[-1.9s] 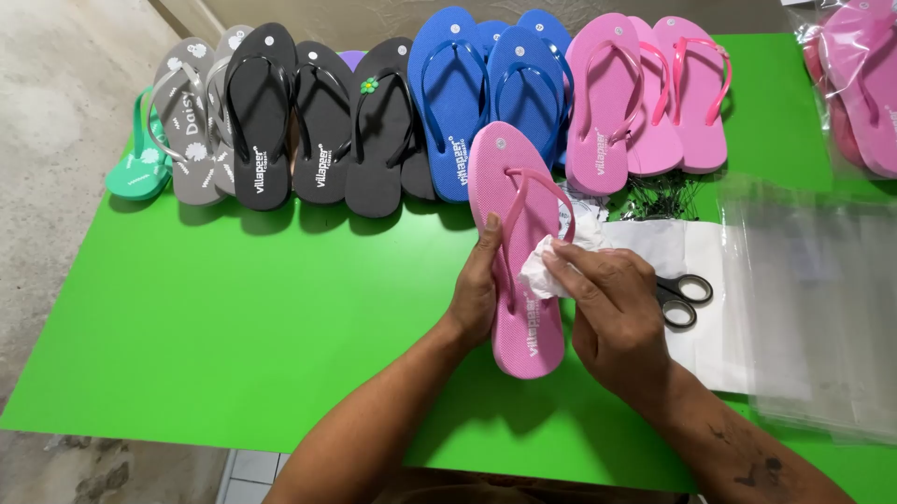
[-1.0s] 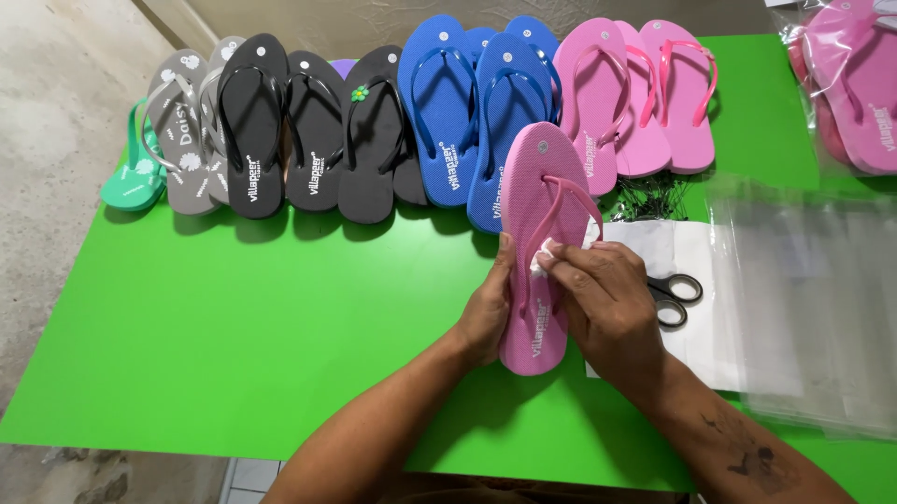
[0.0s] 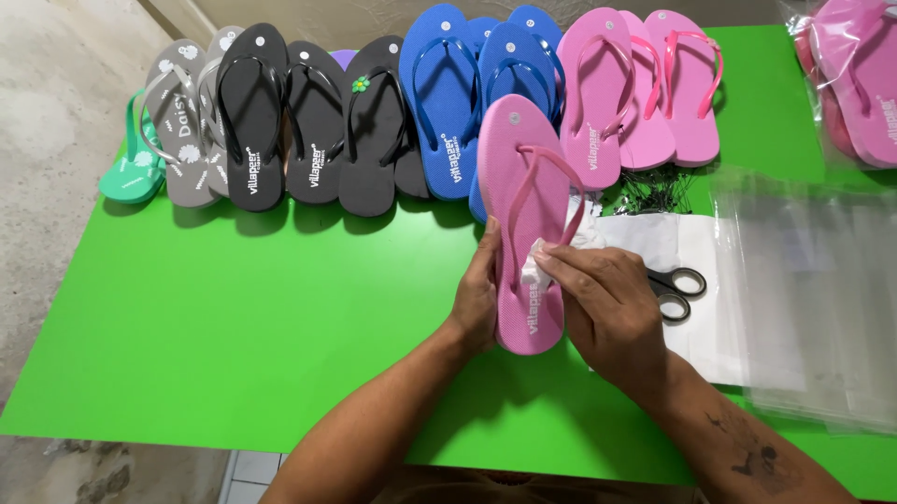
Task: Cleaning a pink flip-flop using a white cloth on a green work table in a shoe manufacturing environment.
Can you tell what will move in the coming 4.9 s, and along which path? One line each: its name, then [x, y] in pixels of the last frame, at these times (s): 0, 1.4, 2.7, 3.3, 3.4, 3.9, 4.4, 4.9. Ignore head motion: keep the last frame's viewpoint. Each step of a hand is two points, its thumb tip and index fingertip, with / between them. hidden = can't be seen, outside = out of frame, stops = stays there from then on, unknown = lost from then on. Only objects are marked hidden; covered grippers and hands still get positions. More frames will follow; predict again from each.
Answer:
pink flip-flop: [527, 224] [483, 206] [469, 197] [462, 196] [463, 201] [515, 220] [509, 211] [527, 225]
crumpled white cloth: [537, 266] [514, 281] [529, 279] [521, 286] [535, 273] [578, 268] [583, 236] [594, 236]
left hand: [492, 213]/[549, 214] [460, 215]/[519, 219] [450, 219]/[488, 189] [448, 212]/[475, 189] [481, 212]/[485, 193] [550, 248]/[537, 234] [540, 245]/[527, 237] [552, 257]/[545, 263]
right hand: [556, 275]/[532, 257] [525, 291]/[512, 279] [532, 286]/[522, 282] [528, 297]/[516, 293] [545, 282]/[535, 269] [566, 256]/[563, 225] [588, 241]/[601, 212] [591, 231]/[594, 222]

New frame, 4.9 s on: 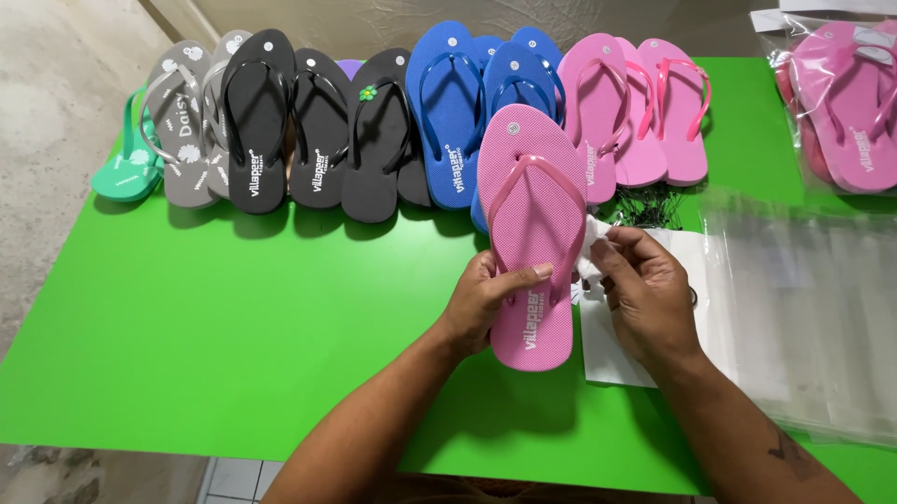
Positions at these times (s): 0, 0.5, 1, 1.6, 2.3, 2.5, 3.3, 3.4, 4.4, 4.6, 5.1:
pink flip-flop: [531, 235] [560, 298] [556, 319] [548, 289] [538, 253] [520, 236] [434, 220] [435, 223] [424, 245] [442, 265] [445, 267]
crumpled white cloth: [594, 248] [678, 208] [644, 223] [669, 220] [607, 254] [572, 281] [559, 295] [559, 294] [533, 313] [551, 293] [537, 295]
left hand: [556, 267]/[548, 273] [553, 332]/[574, 298] [534, 332]/[550, 322] [543, 308]/[551, 295] [557, 259]/[544, 248] [540, 233]/[521, 232] [478, 229]/[469, 203] [478, 231]/[470, 204] [474, 240]/[458, 206] [507, 268]/[507, 248] [510, 269]/[518, 250]
right hand: [591, 243]/[594, 234] [666, 214]/[678, 201] [653, 232]/[646, 217] [674, 229]/[668, 199] [600, 262]/[604, 247] [570, 291]/[566, 281] [550, 300]/[550, 296] [550, 295]/[551, 293] [521, 309]/[522, 297] [544, 292]/[544, 284] [533, 293]/[527, 284]

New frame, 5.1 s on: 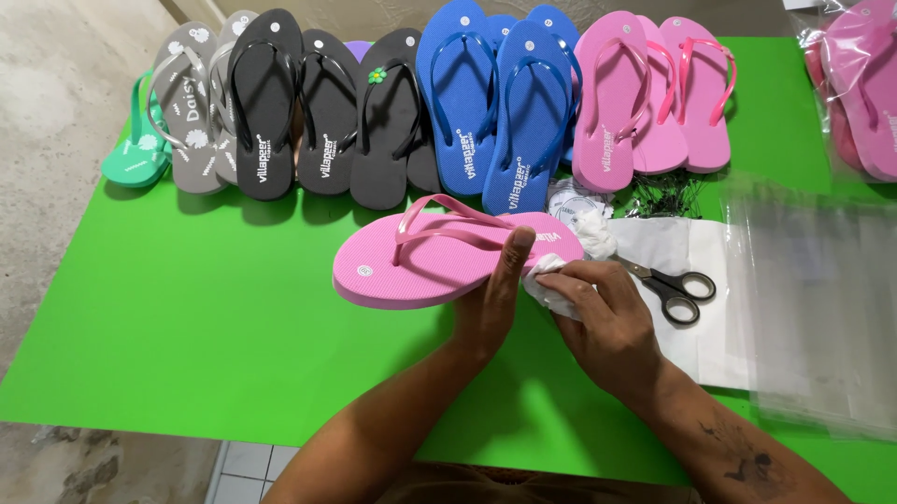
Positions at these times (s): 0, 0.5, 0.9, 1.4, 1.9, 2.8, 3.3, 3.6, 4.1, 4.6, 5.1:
pink flip-flop: [455, 255] [435, 234] [434, 222] [532, 246] [517, 237] [474, 220] [473, 211] [492, 216] [528, 229] [564, 253] [522, 224]
crumpled white cloth: [551, 284] [580, 269] [583, 256] [618, 235] [604, 232] [546, 285] [532, 298] [556, 273] [562, 275] [580, 273] [548, 292]
left hand: [522, 257]/[530, 237] [483, 213]/[456, 196] [468, 217]/[477, 202] [604, 280]/[602, 255] [576, 264]/[570, 210] [509, 218]/[508, 194] [508, 219]/[515, 191] [515, 216]/[520, 190] [516, 223]/[553, 191] [530, 240]/[572, 219] [506, 225]/[540, 189]
right hand: [547, 282]/[541, 273] [576, 271]/[577, 262] [601, 271]/[583, 253] [613, 232]/[624, 222] [592, 248]/[619, 187] [540, 306]/[545, 268] [536, 307]/[531, 299] [560, 278]/[554, 263] [561, 283]/[555, 266] [573, 276]/[574, 260] [545, 301]/[540, 283]

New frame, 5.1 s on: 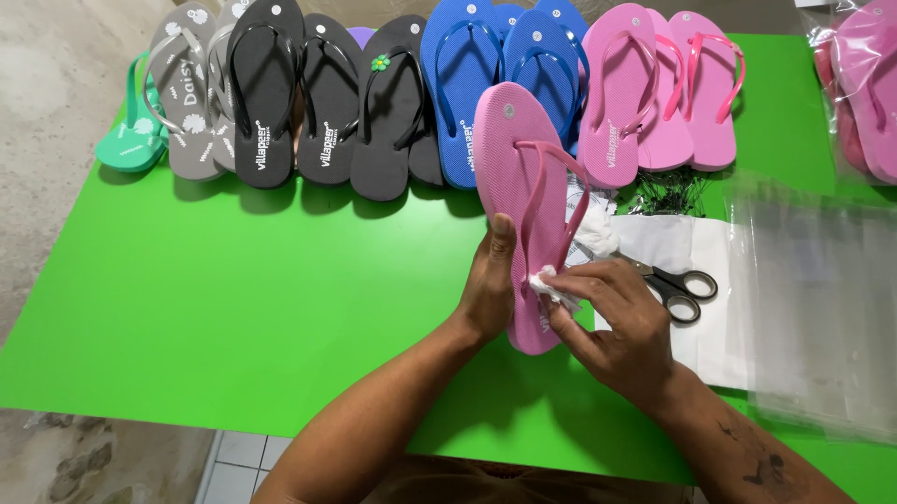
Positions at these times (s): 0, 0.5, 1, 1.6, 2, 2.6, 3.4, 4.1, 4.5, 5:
pink flip-flop: [527, 217] [503, 207] [506, 207] [536, 210] [592, 218] [609, 225] [503, 204] [428, 285] [421, 285] [421, 285]
crumpled white cloth: [551, 287] [563, 285] [536, 309] [543, 327] [648, 273] [616, 265] [618, 248] [610, 258] [604, 261] [579, 265]
left hand: [511, 218]/[545, 182] [486, 210]/[530, 175] [480, 208]/[532, 173] [530, 211]/[575, 227] [584, 269]/[585, 214] [597, 308]/[588, 206] [520, 203]/[504, 207] [441, 259]/[406, 235] [349, 237]/[367, 232] [334, 225]/[370, 227]
right hand: [547, 296]/[543, 278] [558, 286]/[557, 276] [540, 311]/[532, 302] [535, 325]/[536, 318] [648, 272]/[654, 262] [595, 264]/[604, 247] [615, 256]/[619, 242] [607, 258]/[606, 245] [600, 257]/[600, 246] [579, 265]/[574, 252]

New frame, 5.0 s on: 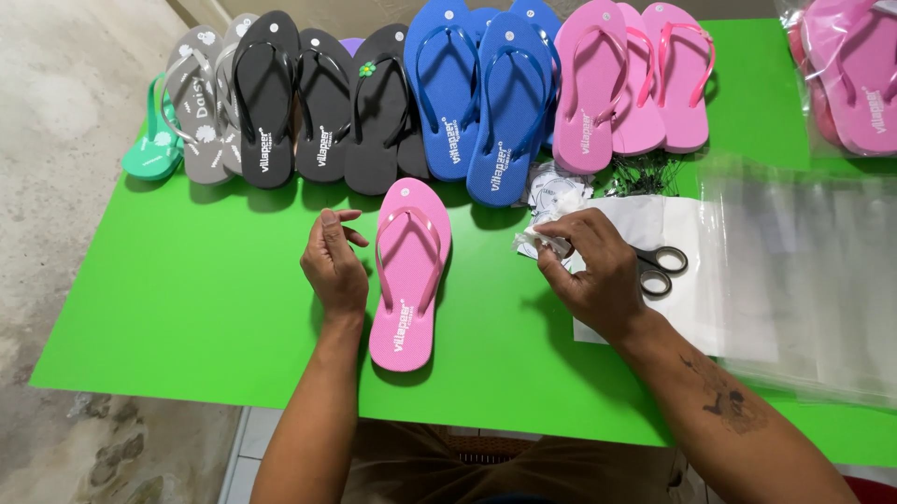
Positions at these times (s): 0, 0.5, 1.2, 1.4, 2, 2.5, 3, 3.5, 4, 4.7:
pink flip-flop: [589, 87] [589, 87] [589, 87] [589, 87] [591, 84] [604, 78] [605, 75] [491, 177] [480, 200] [511, 260]
crumpled white cloth: [544, 241] [530, 248] [559, 238] [570, 232] [567, 238] [568, 239] [615, 196] [544, 245] [522, 265] [553, 241]
left hand: [324, 215]/[359, 217] [324, 215]/[359, 217] [383, 212]/[385, 210] [516, 186]/[507, 186] [579, 140]/[554, 151] [593, 128]/[577, 133] [549, 182]/[538, 180] [440, 186]/[471, 181] [425, 156]/[446, 159] [484, 198]/[495, 190]
right hand: [544, 241]/[538, 229] [528, 247]/[523, 234] [555, 243]/[548, 232] [559, 241]/[562, 228] [561, 243]/[571, 228] [561, 242]/[569, 229] [618, 197]/[617, 188] [543, 244]/[536, 235] [529, 271]/[516, 259] [556, 244]/[550, 233]

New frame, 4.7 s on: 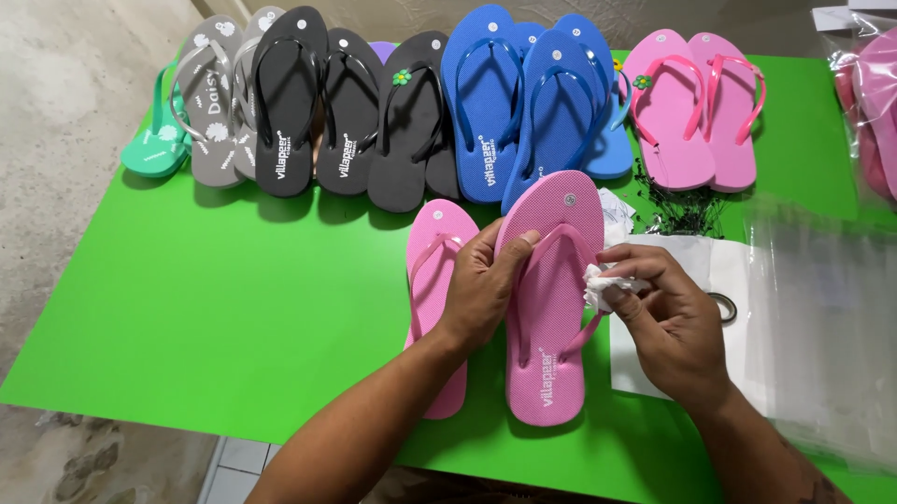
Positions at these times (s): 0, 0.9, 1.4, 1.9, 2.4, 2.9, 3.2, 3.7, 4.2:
pink flip-flop: [548, 297] [561, 312] [558, 315] [565, 330] [557, 288] [580, 290] [535, 266] [540, 267] [569, 304]
crumpled white cloth: [607, 286] [624, 314] [621, 282] [621, 270] [625, 276] [660, 266] [631, 267] [586, 297] [623, 279]
left hand: [532, 233]/[544, 224] [551, 255]/[555, 244] [558, 264]/[556, 254] [568, 279]/[566, 255] [541, 247]/[535, 219] [530, 259]/[568, 253] [494, 224]/[542, 206] [519, 254]/[552, 242] [571, 267]/[593, 239]
right hand: [612, 290]/[604, 277] [636, 314]/[621, 304] [631, 284]/[622, 268] [611, 279]/[607, 262] [615, 280]/[616, 263] [647, 268]/[660, 257] [621, 276]/[632, 260] [572, 294]/[582, 283] [607, 273]/[615, 264]

